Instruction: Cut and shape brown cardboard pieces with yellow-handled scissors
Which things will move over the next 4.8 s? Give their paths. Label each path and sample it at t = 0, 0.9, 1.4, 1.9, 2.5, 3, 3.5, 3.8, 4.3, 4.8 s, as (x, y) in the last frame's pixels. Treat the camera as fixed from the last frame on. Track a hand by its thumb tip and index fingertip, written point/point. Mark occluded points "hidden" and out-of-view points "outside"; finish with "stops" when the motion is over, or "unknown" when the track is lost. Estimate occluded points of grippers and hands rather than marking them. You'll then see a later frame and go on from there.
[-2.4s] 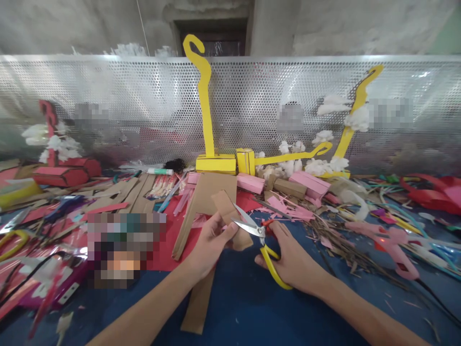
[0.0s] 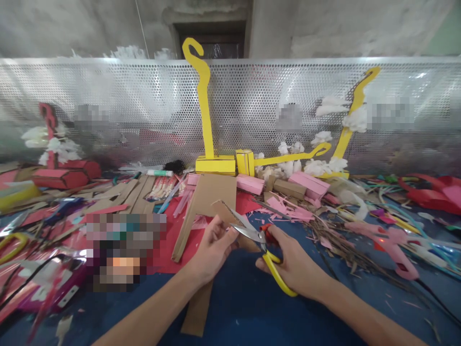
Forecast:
scissors with yellow and red handles: (264, 242) (263, 241) (264, 238) (273, 222) (270, 225) (268, 227) (268, 234) (269, 237) (268, 241) (262, 246)
small brown cardboard piece: (234, 225) (236, 228) (238, 229) (227, 232) (227, 232) (228, 236) (230, 232) (229, 231) (225, 234) (224, 237)
left hand: (239, 227)/(238, 218) (240, 228)/(242, 223) (238, 225)/(240, 219) (233, 220)/(234, 208) (235, 222)/(236, 220) (236, 218)/(236, 220) (239, 226)/(240, 233) (241, 232)/(243, 239) (237, 238)/(242, 237) (237, 241)/(243, 237)
right hand: (258, 259)/(266, 244) (257, 259)/(267, 248) (257, 251)/(273, 250) (266, 234)/(273, 230) (263, 236)/(269, 229) (262, 240)/(271, 234) (263, 250)/(272, 238) (265, 256)/(273, 237) (265, 261)/(273, 240) (263, 263)/(269, 246)

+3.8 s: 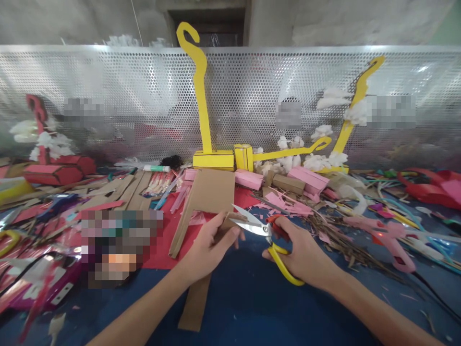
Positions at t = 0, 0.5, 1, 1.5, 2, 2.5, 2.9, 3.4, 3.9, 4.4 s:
scissors with yellow and red handles: (267, 233) (266, 236) (260, 242) (272, 228) (270, 227) (265, 230) (265, 232) (264, 242) (267, 248) (267, 248)
small brown cardboard piece: (226, 227) (223, 230) (221, 232) (225, 221) (225, 225) (221, 230) (217, 233) (218, 231) (222, 237) (222, 237)
left hand: (239, 228)/(241, 234) (235, 234)/(240, 233) (234, 237)/(241, 232) (225, 216)/(231, 236) (235, 222)/(229, 218) (233, 222)/(232, 217) (227, 215)/(226, 224) (231, 228)/(231, 239) (234, 243)/(237, 253) (234, 241)/(237, 251)
right hand: (263, 251)/(271, 232) (263, 256)/(272, 236) (261, 259)/(267, 241) (262, 241)/(274, 235) (260, 239)/(273, 238) (256, 242)/(271, 240) (256, 247)/(270, 239) (258, 258)/(267, 244) (260, 266)/(268, 250) (259, 269)/(273, 255)

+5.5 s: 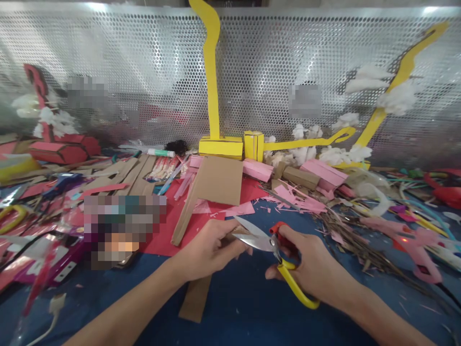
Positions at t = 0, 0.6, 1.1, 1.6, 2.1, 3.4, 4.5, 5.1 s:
scissors with yellow and red handles: (275, 246) (280, 236) (282, 221) (278, 220) (277, 223) (276, 225) (278, 223) (284, 221)
small brown cardboard piece: (229, 236) (231, 226) (230, 229) (223, 223) (224, 215) (223, 213) (226, 214) (225, 217)
left hand: (246, 243)/(252, 248) (247, 229)/(248, 236) (241, 216)/(246, 229) (222, 196)/(238, 198) (221, 194)/(234, 195) (218, 191)/(231, 189) (233, 204)/(230, 201) (225, 218)/(236, 205)
right hand: (262, 268)/(278, 249) (264, 250)/(295, 249) (273, 231)/(287, 229) (270, 232)/(283, 229) (270, 234)/(281, 230) (268, 237)/(278, 230) (270, 234)/(280, 226) (275, 229)/(286, 228)

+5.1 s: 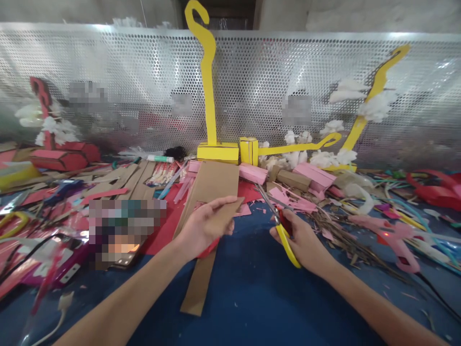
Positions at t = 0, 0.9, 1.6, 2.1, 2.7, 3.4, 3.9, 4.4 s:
scissors with yellow and red handles: (277, 220) (272, 221) (266, 225) (264, 227) (265, 235) stops
small brown cardboard piece: (223, 217) (223, 200) (228, 205) (228, 203) (222, 200) (221, 200) (226, 204) (226, 204)
left hand: (223, 218)/(232, 205) (232, 207)/(227, 208) (237, 213)/(221, 225) (238, 212)/(236, 205) (229, 210)/(231, 206) (230, 210)/(231, 200) (234, 216)/(237, 210) (236, 216)/(237, 211)
right hand: (269, 228)/(280, 227) (266, 234)/(279, 233) (263, 238)/(270, 228) (261, 245)/(271, 237) (267, 251)/(272, 244) (261, 246)/(274, 245) (263, 255)/(267, 235) (259, 253)/(273, 246)

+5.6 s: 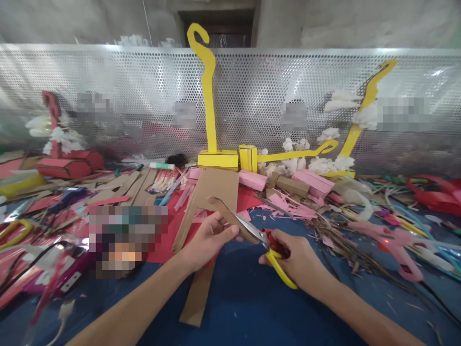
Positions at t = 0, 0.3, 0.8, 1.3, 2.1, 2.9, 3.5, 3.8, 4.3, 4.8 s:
scissors with yellow and red handles: (265, 240) (269, 231) (267, 234) (265, 237) (266, 231) (270, 231) (257, 244) (258, 243) (260, 243) (255, 244)
small brown cardboard piece: (232, 218) (226, 233) (229, 237) (226, 238) (215, 243) (224, 244) (241, 247) (246, 254) (243, 248) (242, 247)
left hand: (239, 228)/(240, 224) (230, 213)/(235, 217) (239, 221)/(240, 226) (236, 218)/(233, 236) (224, 207)/(232, 221) (232, 212)/(231, 217) (236, 221)/(233, 219) (238, 223)/(236, 220) (237, 222)/(231, 217) (236, 222)/(232, 218)
right hand: (258, 257)/(275, 254) (264, 247)/(273, 236) (262, 252)/(273, 240) (260, 256)/(275, 249) (259, 249)/(273, 241) (262, 245)/(277, 244) (258, 264)/(269, 260) (258, 260)/(270, 258) (259, 270)/(265, 247) (262, 268)/(264, 257)

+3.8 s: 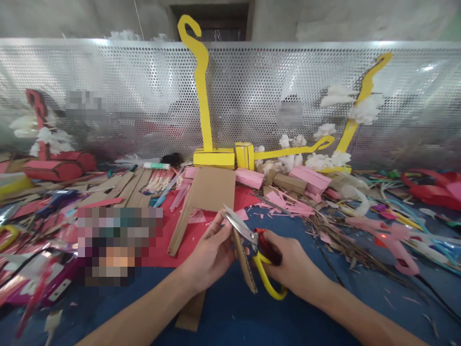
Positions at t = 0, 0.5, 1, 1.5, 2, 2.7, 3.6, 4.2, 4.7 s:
scissors with yellow and red handles: (255, 242) (257, 242) (252, 243) (257, 241) (257, 240) (260, 239) (264, 238) (267, 236) (264, 220)
small brown cardboard piece: (242, 255) (239, 249) (238, 248) (238, 251) (238, 253) (236, 254) (220, 245) (213, 245) (218, 247)
left hand: (234, 223)/(232, 220) (232, 222)/(227, 217) (232, 223)/(228, 217) (230, 221)/(229, 216) (232, 224)/(230, 221) (234, 221)/(232, 222) (227, 213)/(233, 225) stops
right hand: (255, 259)/(267, 257) (256, 270)/(262, 246) (260, 268)/(261, 257) (261, 258)/(264, 251) (255, 266)/(261, 245) (255, 256)/(273, 254) unknown

